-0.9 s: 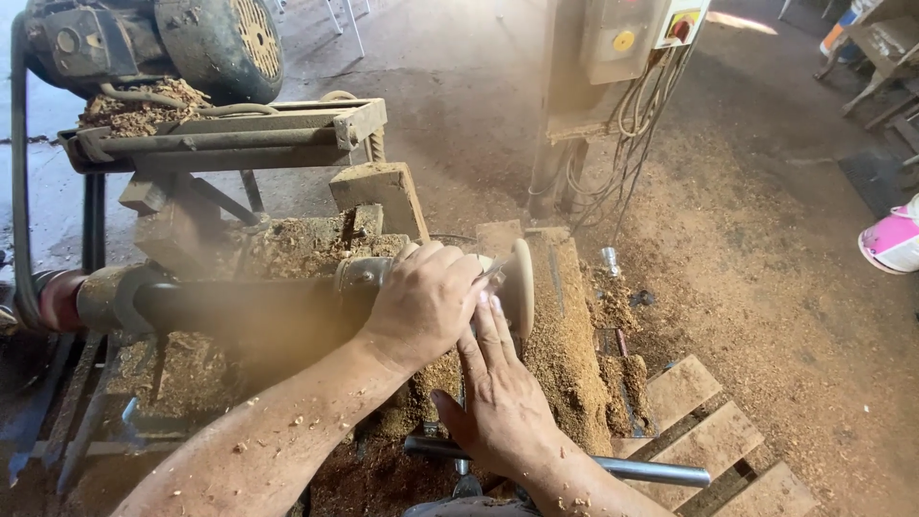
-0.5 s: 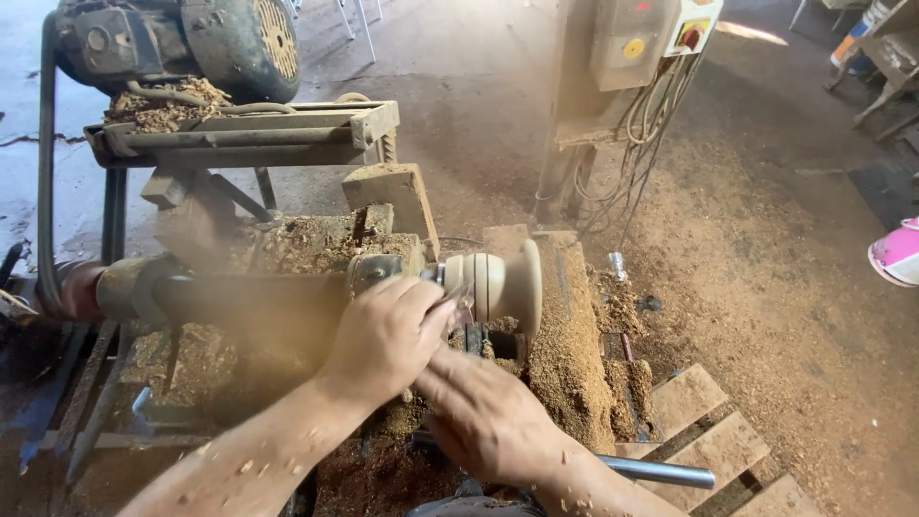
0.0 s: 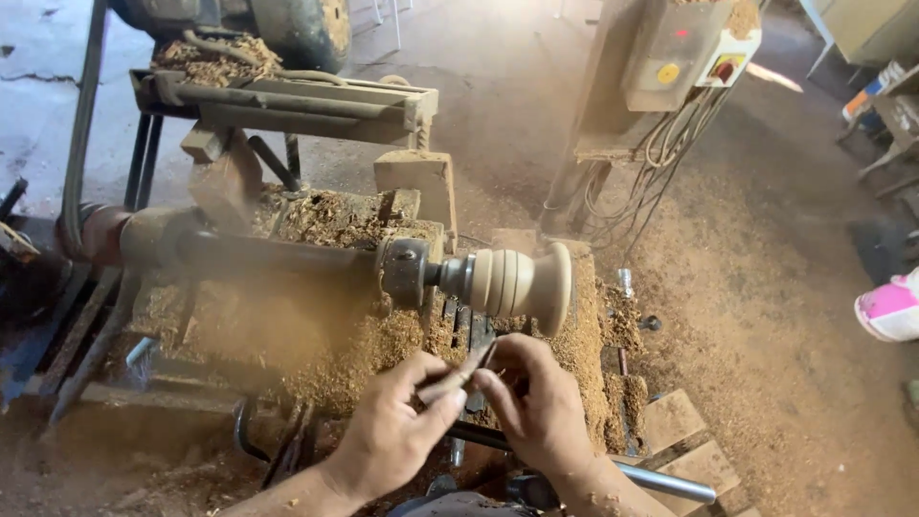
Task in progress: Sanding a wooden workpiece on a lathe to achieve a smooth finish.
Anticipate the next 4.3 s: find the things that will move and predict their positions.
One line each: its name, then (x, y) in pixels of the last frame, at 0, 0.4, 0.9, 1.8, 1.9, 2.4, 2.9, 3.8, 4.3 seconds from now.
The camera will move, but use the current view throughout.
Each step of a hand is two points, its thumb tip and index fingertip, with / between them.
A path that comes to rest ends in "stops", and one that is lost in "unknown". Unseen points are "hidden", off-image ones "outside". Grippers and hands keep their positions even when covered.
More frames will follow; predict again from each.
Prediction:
small piece of sandpaper: (459, 375) (464, 371) (482, 319) (459, 303) (450, 299) (470, 263) (472, 266) (478, 269) hidden
left hand: (459, 398)/(458, 402) (469, 411)/(457, 343) (475, 347)/(475, 295) (453, 370)/(461, 298) (451, 372)/(460, 300) (477, 390)/(479, 339) (475, 392)/(481, 340) (477, 396)/(491, 348) (487, 393)/(498, 350)
right hand: (482, 376)/(494, 347) (488, 376)/(489, 356) (503, 349)/(505, 324) (503, 320)/(470, 289) (499, 308)/(458, 298) (511, 271)/(465, 273) (505, 274)/(465, 274) (500, 266)/(469, 266) (492, 268)/(449, 259)

